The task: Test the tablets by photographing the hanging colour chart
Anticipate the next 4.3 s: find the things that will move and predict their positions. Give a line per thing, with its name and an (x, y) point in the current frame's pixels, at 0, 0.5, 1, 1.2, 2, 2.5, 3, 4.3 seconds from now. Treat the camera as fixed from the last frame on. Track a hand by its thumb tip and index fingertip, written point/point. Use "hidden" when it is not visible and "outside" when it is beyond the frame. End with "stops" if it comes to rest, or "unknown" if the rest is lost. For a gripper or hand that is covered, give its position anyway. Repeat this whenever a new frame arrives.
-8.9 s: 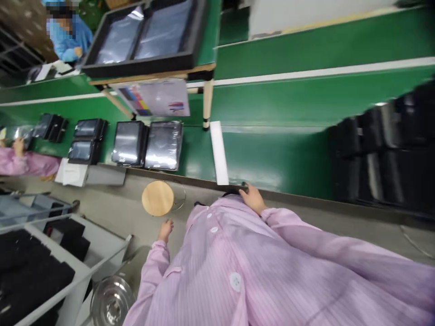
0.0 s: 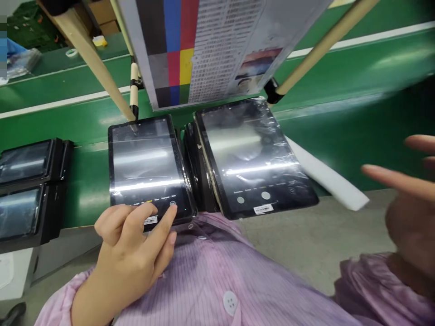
black tablet with white label: (148, 170) (142, 170) (138, 171) (136, 171) (157, 159) (204, 144) (197, 147) (166, 124)

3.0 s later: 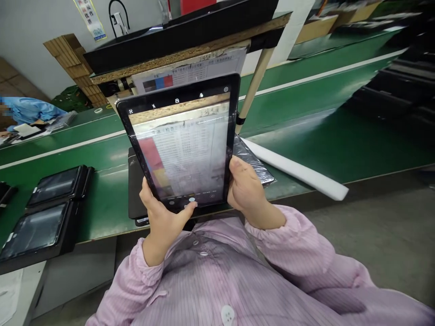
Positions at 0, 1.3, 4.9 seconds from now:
black tablet with white label: (184, 149) (164, 138) (148, 177)
left hand: (193, 201)/(145, 176) (177, 194)/(135, 170) (115, 191)/(112, 184)
right hand: (230, 155)/(212, 161) (206, 151)/(198, 159) (199, 217)/(189, 178)

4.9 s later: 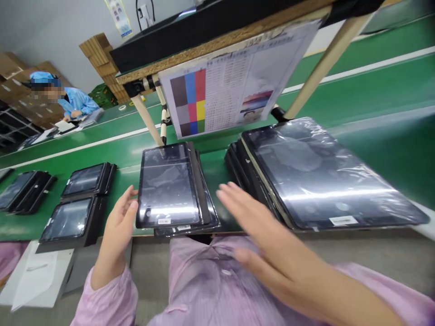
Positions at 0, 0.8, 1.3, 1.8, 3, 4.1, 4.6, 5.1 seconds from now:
black tablet with white label: (168, 185) (173, 172) (204, 154) (206, 152) (198, 152) (172, 181) (160, 185) (160, 185)
black tablet in wrinkled film: (323, 175) (323, 175) (323, 175) (323, 175) (323, 175) (323, 175) (323, 175) (401, 174)
left hand: (135, 199)/(132, 188) (138, 197)/(138, 176) (195, 222)/(164, 183) (223, 222)/(167, 185) (206, 223)/(167, 180) (146, 183)/(147, 169) (253, 223)/(239, 183) (299, 189)/(265, 168)
right hand: (233, 254)/(221, 200) (240, 212)/(222, 173) (280, 188)/(236, 176) (278, 191)/(238, 183) (280, 192)/(237, 178) (430, 148)/(414, 112) (405, 177)/(370, 161) outside/(377, 141)

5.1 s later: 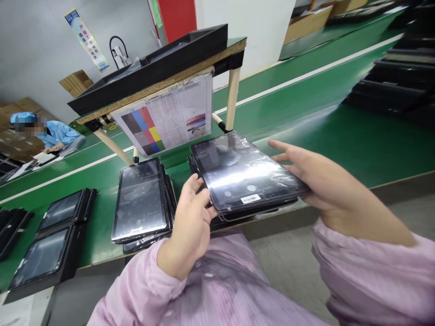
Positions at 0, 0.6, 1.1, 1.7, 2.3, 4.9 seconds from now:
black tablet in wrinkled film: (243, 170) (180, 167) (169, 169) (170, 167) (167, 169) (232, 173)
left hand: (208, 188)/(198, 175) (185, 222)/(144, 197) (187, 225)/(135, 209) (189, 225)/(135, 207) (192, 223)/(135, 207) (141, 202)/(144, 189)
right hand: (279, 146)/(263, 146) (232, 180)/(211, 166) (212, 182)/(195, 184) (210, 181)/(197, 183) (211, 182)/(198, 185) (260, 155)/(244, 162)

